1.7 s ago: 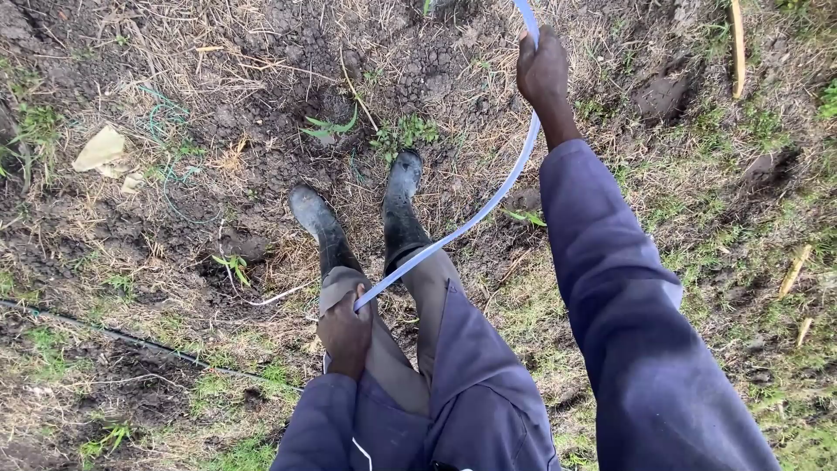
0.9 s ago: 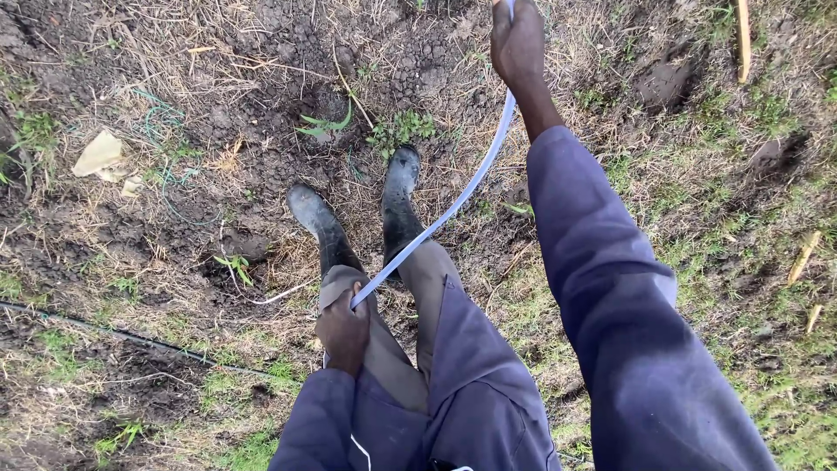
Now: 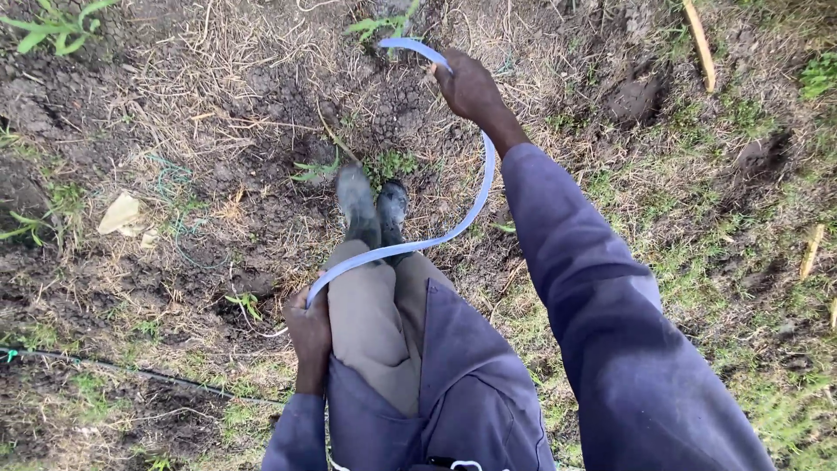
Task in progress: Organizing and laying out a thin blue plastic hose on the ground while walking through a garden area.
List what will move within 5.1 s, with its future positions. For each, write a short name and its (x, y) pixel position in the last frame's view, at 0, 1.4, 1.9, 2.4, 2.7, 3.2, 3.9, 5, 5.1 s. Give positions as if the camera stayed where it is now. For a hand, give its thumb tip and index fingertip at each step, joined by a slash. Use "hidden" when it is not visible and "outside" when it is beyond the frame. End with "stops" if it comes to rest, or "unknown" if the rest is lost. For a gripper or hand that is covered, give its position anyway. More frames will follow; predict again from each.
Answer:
thin blue plastic hose: (447, 237) (478, 9) outside outside (546, 2) outside outside outside outside
left hand: (324, 276)/(322, 312) (350, 132)/(347, 161) (393, 92)/(399, 130) (423, 86)/(426, 119) (427, 86)/(428, 116) (430, 78)/(429, 115) (422, 83)/(405, 115) (416, 82)/(402, 117) (416, 76)/(409, 112)
right hand: (437, 64)/(438, 64) outside outside outside outside outside outside outside outside

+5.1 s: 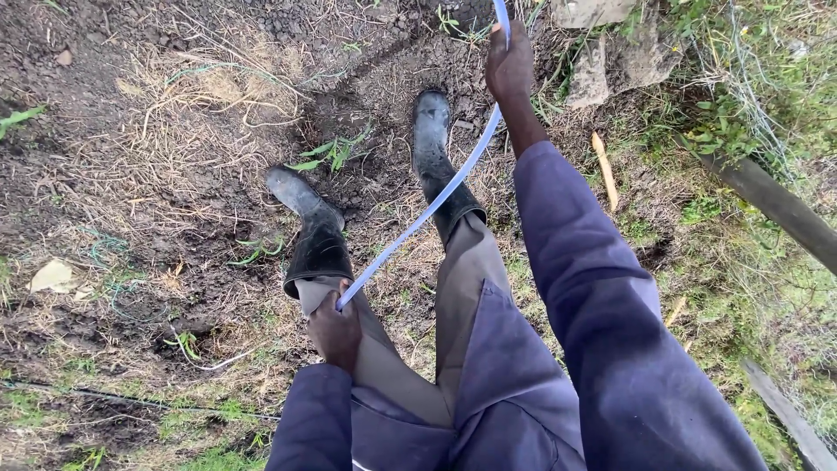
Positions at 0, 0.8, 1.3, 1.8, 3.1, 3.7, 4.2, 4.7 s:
thin blue plastic hose: (447, 191) (452, 175) (457, 198) (433, 238) (315, 239) (231, 36) outside (270, 1)
left hand: (348, 286)/(342, 298) (346, 284)/(339, 296) (340, 285)/(331, 294) (328, 291)/(329, 309) (249, 332)/(259, 336) (235, 262)/(246, 270) (144, 205)/(165, 228) (210, 185)/(215, 172)
right hand: (501, 27)/(517, 19) (528, 26)/(541, 21) (538, 68)/(529, 61) (495, 93)/(490, 104) (347, 29)/(344, 22) outside outside outside

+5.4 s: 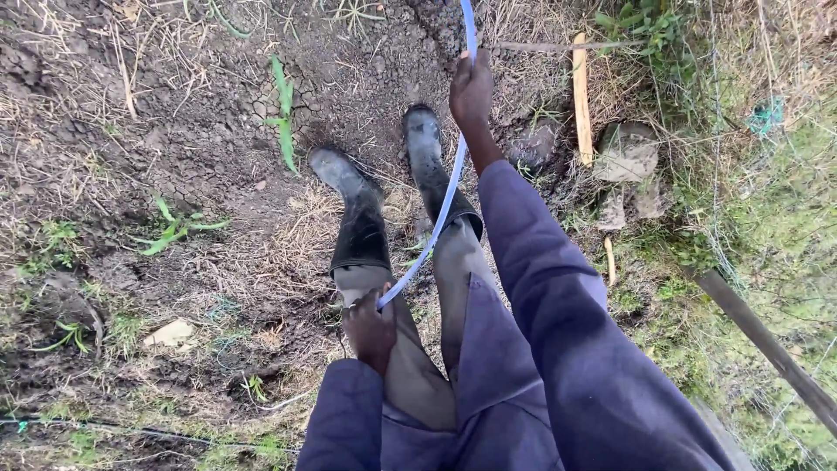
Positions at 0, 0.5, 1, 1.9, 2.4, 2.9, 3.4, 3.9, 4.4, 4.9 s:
thin blue plastic hose: (449, 198) (457, 190) (452, 184) (443, 183) (449, 181) (450, 187) (467, 205) (468, 206) (459, 186) (464, 188)
left hand: (390, 293)/(386, 293) (399, 284)/(397, 298) (401, 286)/(397, 291) (398, 286)/(393, 286) (398, 290)/(390, 282) (395, 289)/(390, 282) (398, 283)/(391, 282) stops
right hand: (481, 54)/(456, 57) (485, 37)/(466, 31) (466, 27)/(477, 12) (437, 15)/outside (431, 21)/(425, 31) (429, 27)/(425, 34) (453, 61)/(452, 64) (448, 63)/(446, 67) (496, 49)/(492, 50) (491, 54)/(484, 57)

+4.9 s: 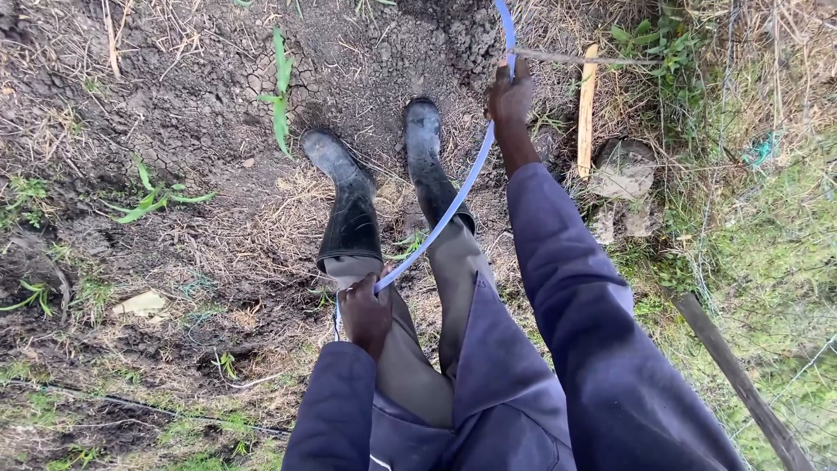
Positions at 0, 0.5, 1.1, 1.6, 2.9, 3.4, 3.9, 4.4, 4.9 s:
thin blue plastic hose: (463, 192) (472, 203) (454, 182) (442, 168) (424, 163) (419, 166) (419, 166) (423, 168) (434, 183)
right hand: (507, 56)/(499, 57) (483, 74)/(479, 80) (505, 46)/(512, 52) (507, 26)/(508, 18) (485, 4)/outside outside outside (444, 0)/outside (437, 32)/(436, 21)

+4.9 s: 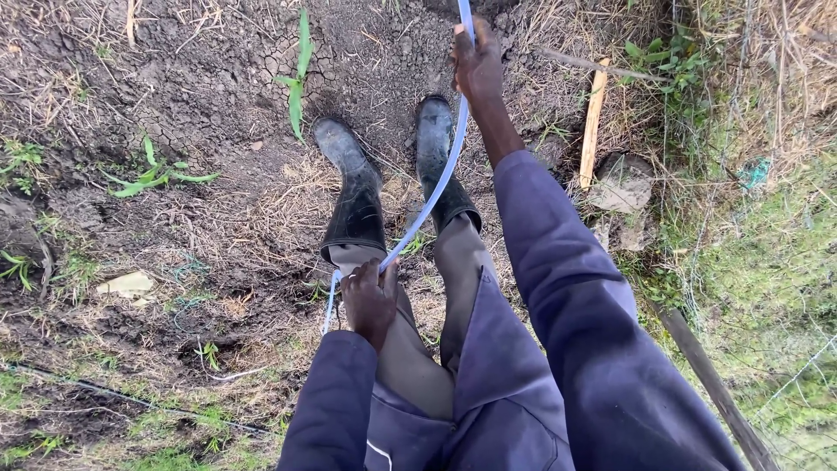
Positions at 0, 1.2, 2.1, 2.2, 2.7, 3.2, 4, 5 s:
thin blue plastic hose: (445, 177) (485, 170) (479, 230) (351, 380) (315, 431) (310, 430) (298, 421) (301, 420)
right hand: (460, 28)/(459, 18) (503, 99)/(487, 103) (541, 130)/(520, 133) (515, 154)/(507, 140) (418, 244)/(429, 229) (374, 255)/(390, 240) (375, 235)/(384, 212) (416, 203)/(417, 194)

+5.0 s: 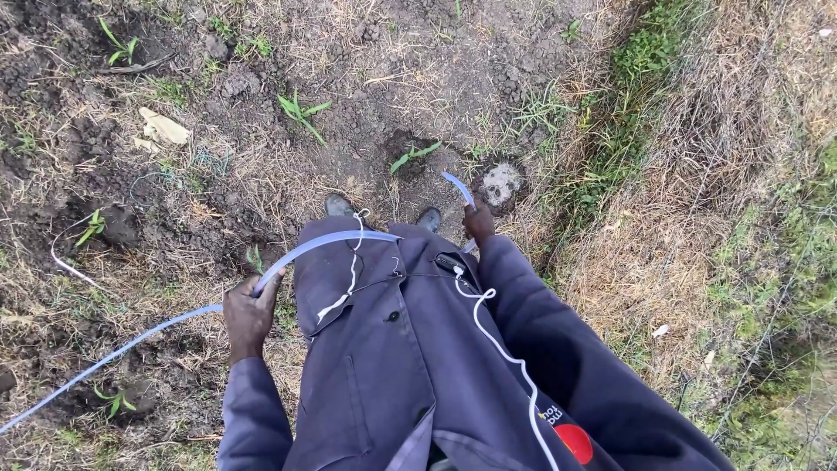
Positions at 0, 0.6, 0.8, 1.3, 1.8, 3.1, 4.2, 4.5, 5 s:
thin blue plastic hose: (340, 235) (341, 232) (340, 232) (342, 232) (340, 231) (334, 231) (315, 232) (297, 230) (267, 232)
left hand: (284, 280)/(276, 305) (287, 275)/(277, 305) (289, 274)/(279, 304) (291, 271)/(281, 300) (292, 271)/(282, 301) (286, 272)/(278, 302) (258, 272)/(253, 302) (234, 274)/(230, 305) (210, 298)/(221, 325)
right hand: (467, 204)/(464, 206) (470, 203)/(465, 206) (470, 202)/(466, 206) (469, 195)/(467, 198) (468, 185)/(465, 190) (446, 192)/(446, 193) (439, 190)/(437, 195) (422, 175)/(422, 180) (371, 128)/(375, 130)

